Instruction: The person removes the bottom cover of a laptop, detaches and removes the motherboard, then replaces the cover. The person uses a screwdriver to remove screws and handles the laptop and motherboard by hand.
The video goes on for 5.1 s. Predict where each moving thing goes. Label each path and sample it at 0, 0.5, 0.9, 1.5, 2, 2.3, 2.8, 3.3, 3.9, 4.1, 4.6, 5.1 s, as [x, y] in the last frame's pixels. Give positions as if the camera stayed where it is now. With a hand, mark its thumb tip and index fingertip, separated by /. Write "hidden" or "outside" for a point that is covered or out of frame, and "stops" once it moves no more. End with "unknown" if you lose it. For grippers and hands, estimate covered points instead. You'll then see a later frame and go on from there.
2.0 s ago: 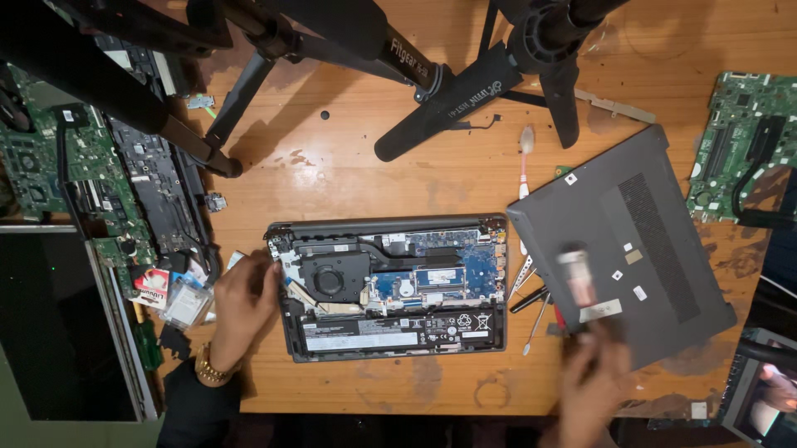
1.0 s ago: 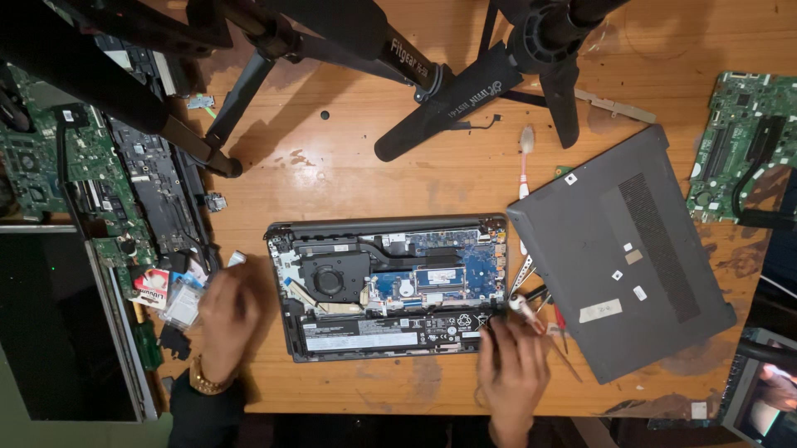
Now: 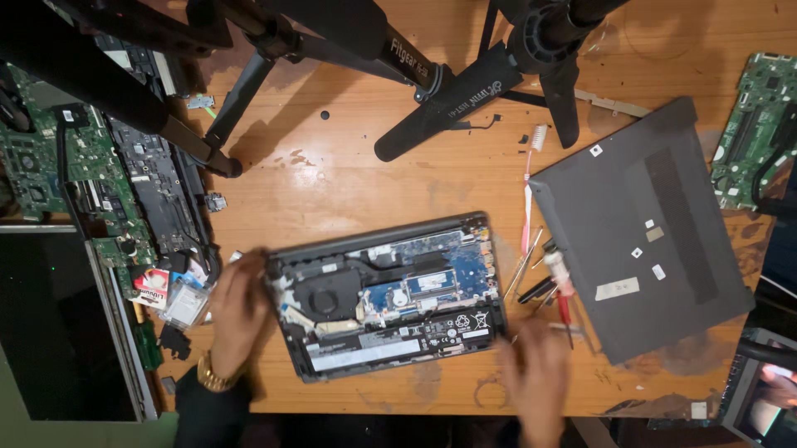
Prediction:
gray laptop: [384, 296] [380, 324] [375, 356] [390, 305] [367, 256] [356, 245] stops
left hand: [251, 277]/[261, 257] [241, 347]/[249, 319] [240, 402]/[237, 391] [367, 439]/[380, 409] [449, 382]/[456, 339] [444, 359]/[461, 315] [420, 346]/[431, 337] [419, 206]/[389, 171] [418, 207]/[386, 162] [418, 215]/[387, 166] [422, 263]/[390, 223] [425, 250]/[390, 209]
right hand: [498, 339]/[524, 314] [448, 391]/[465, 377] [397, 392]/[405, 368] [435, 320]/[417, 274] [369, 213]/[355, 191] [352, 190]/[348, 181] [501, 321]/[500, 307] [479, 313]/[486, 304] [481, 313]/[484, 317] [480, 315]/[484, 315] [467, 322]/[472, 311] [459, 320]/[463, 312]

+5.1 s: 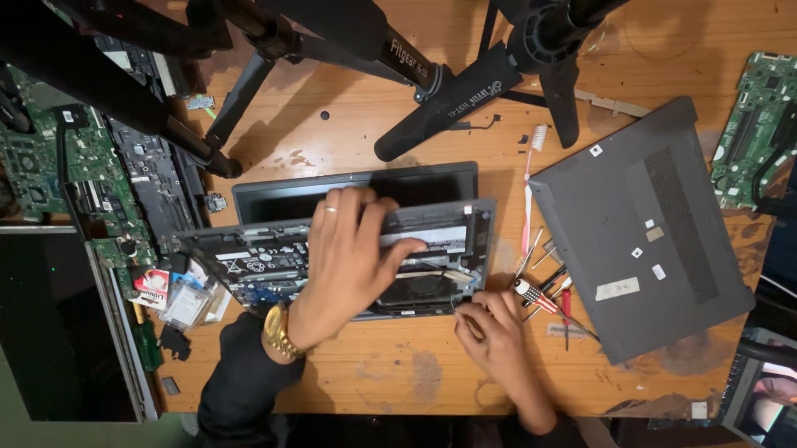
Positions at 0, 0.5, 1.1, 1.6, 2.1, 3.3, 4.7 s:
gray laptop: [355, 246] [355, 247] [355, 249] [357, 260] [357, 286] [357, 260] [357, 287]
left hand: [423, 246]/[388, 205] [422, 229]/[387, 184] [424, 266]/[391, 222] [425, 314]/[390, 289] [407, 398]/[405, 386] [427, 303]/[398, 276] [413, 391]/[413, 385]
right hand: [458, 317]/[461, 310] [457, 319]/[462, 310] [457, 321]/[460, 310] [461, 322]/[486, 294] [469, 340]/[476, 310] [457, 326]/[462, 318] [464, 336]/[473, 309]

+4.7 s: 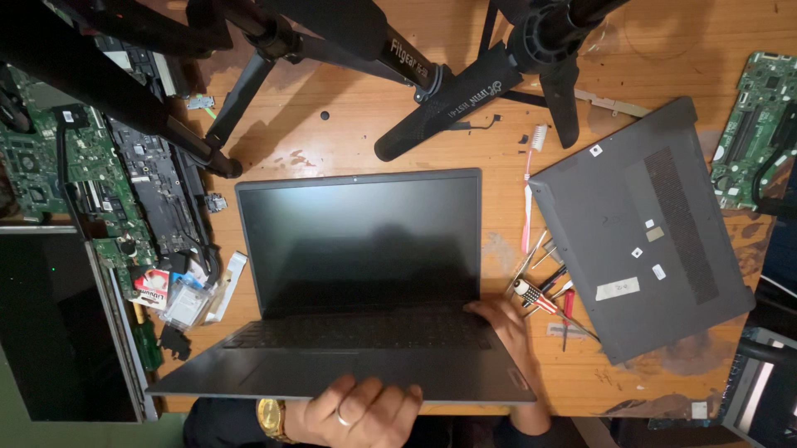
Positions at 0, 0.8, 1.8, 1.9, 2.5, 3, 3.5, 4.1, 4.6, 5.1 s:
gray laptop: [359, 286] [361, 276] [365, 257] stops
left hand: [415, 391]/[415, 385] [413, 359]/[413, 347] [437, 277]/[413, 238] [438, 262]/[413, 223] [429, 225]/[411, 184] [420, 224]/[408, 185] [421, 222]/[412, 184] [423, 223]/[414, 185] [422, 222]/[415, 181] [227, 314]/[226, 306]
right hand: [465, 336]/[474, 308] [474, 332]/[474, 313] [467, 332]/[477, 298] [466, 332]/[482, 292] [487, 315]/[496, 290] [467, 337]/[475, 321] [469, 327]/[477, 322] [460, 317]/[488, 314] [469, 313]/[483, 314] [440, 321]/[454, 317]

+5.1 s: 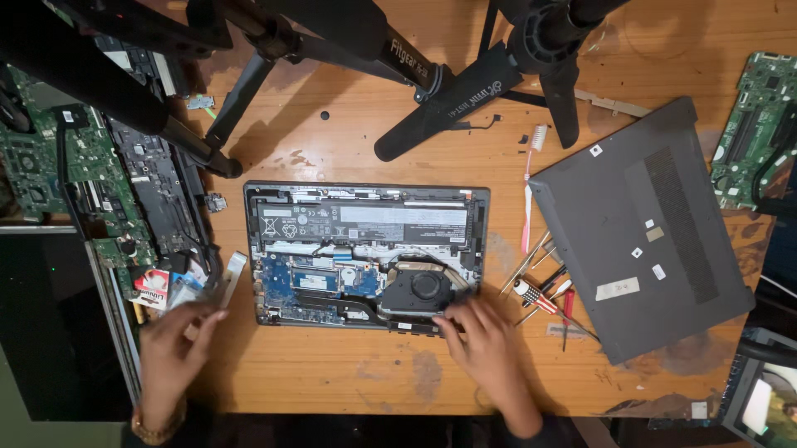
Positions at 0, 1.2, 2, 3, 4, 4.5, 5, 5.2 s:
blue laptop motherboard: [318, 285] [303, 286] [300, 269] [521, 389] [457, 293] [435, 310] [313, 298] [259, 305]
left hand: [225, 314]/[224, 306] [256, 327]/[254, 312] [259, 326]/[260, 319] [265, 328]/[246, 261] [266, 311]/[245, 264] [273, 327]/[268, 314] [316, 339]/[324, 299] [266, 333]/[265, 307]
right hand: [439, 320]/[453, 316] [315, 286]/[321, 247] [336, 281]/[340, 269] [565, 400]/[579, 370] [492, 302]/[499, 278] [471, 323]/[479, 300] [355, 300]/[358, 274] [367, 319]/[368, 265]

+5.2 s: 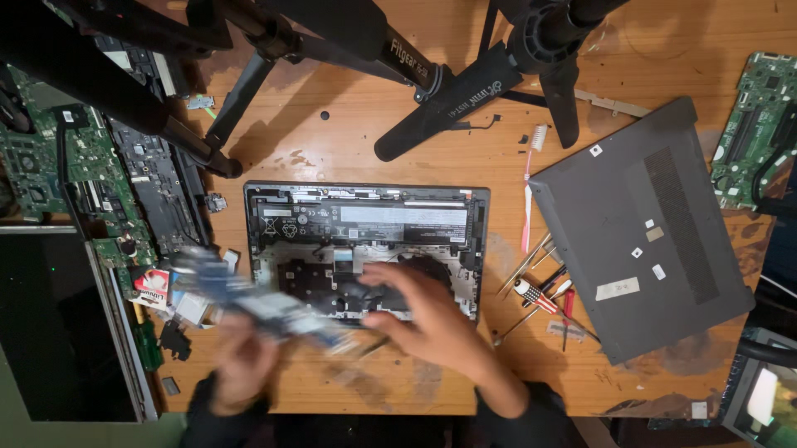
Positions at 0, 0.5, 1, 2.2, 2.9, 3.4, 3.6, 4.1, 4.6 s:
gray laptop bottom cover: [641, 231] [641, 231] [641, 231] [632, 240] [675, 335] [435, 322] [345, 351] [357, 267] [362, 259]
blue laptop motherboard: [259, 305] [117, 327] [138, 310] stops
left hand: [266, 333]/[265, 307] [87, 336]/[86, 326] [116, 339]/[91, 334] [285, 267]/[267, 249] [348, 345]/[335, 312] [305, 380]/[309, 358] [210, 347]/[203, 326] [235, 228]/[234, 205] [246, 219]/[237, 194]
right hand: [367, 319]/[368, 265] [593, 303]/[605, 290] [590, 293]/[601, 300] [661, 361]/[698, 359] [682, 394]/[707, 379] [514, 388]/[512, 357] [484, 390]/[476, 356] [477, 300]/[491, 275] [464, 297]/[488, 270]

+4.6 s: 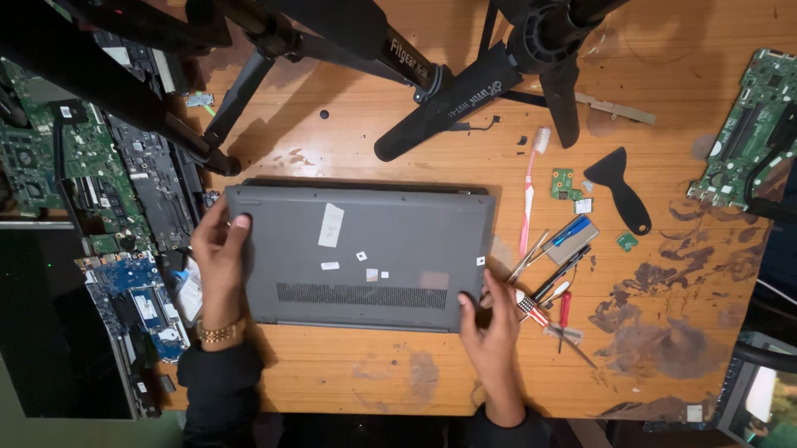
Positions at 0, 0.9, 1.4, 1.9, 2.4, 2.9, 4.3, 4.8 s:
left hand: [245, 218]/[236, 193] [251, 210]/[238, 195] [270, 217]/[247, 191] [285, 222]/[263, 190] [424, 258]/[406, 197] [437, 243]/[419, 188] [321, 230]/[307, 187] [310, 226]/[267, 190]
right hand: [463, 297]/[487, 271] [461, 295]/[480, 273] [460, 299]/[477, 278] [462, 298]/[477, 275] [464, 296]/[481, 271] [467, 293]/[482, 267] [417, 234]/[437, 205] [414, 234]/[435, 202]

